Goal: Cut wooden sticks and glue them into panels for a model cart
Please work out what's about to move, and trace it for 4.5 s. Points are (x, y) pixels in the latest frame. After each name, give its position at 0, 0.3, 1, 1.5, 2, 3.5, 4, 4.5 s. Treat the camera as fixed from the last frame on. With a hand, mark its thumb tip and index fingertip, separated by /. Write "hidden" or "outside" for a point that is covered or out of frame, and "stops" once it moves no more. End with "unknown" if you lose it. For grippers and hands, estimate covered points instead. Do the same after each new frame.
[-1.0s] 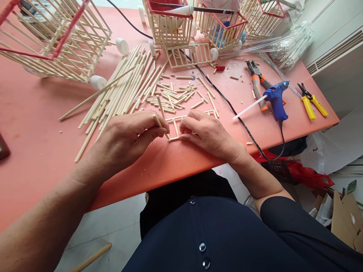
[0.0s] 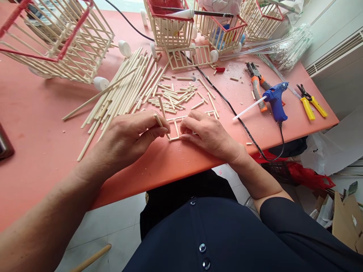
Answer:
right hand: (181, 131)/(181, 134) (181, 131)/(181, 134) (181, 131)/(182, 134) (179, 130)/(183, 133) (182, 127)/(189, 134) (183, 148)/(177, 123) (186, 134)/(177, 126) (183, 129)/(177, 126)

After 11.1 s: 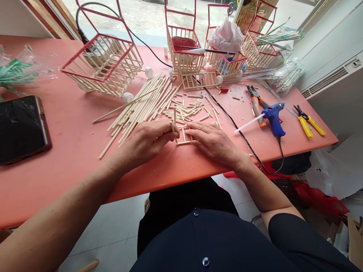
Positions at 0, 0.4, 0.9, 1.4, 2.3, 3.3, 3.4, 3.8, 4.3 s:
left hand: (175, 133)/(173, 141) (176, 134)/(173, 141) (175, 133)/(174, 141) (175, 133)/(173, 141) (175, 133)/(174, 141) (177, 134)/(173, 141) (176, 134)/(173, 141) (176, 133)/(173, 141) (171, 132)/(171, 133)

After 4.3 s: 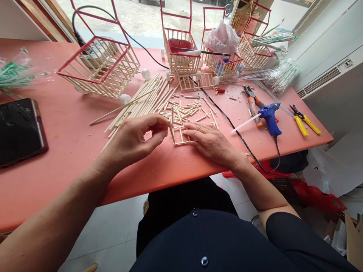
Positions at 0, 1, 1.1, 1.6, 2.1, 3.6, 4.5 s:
left hand: (168, 132)/(168, 134) (177, 138)/(170, 142) (176, 138)/(170, 143) stops
right hand: (190, 140)/(180, 136) (185, 147)/(173, 141) (186, 147)/(173, 142) stops

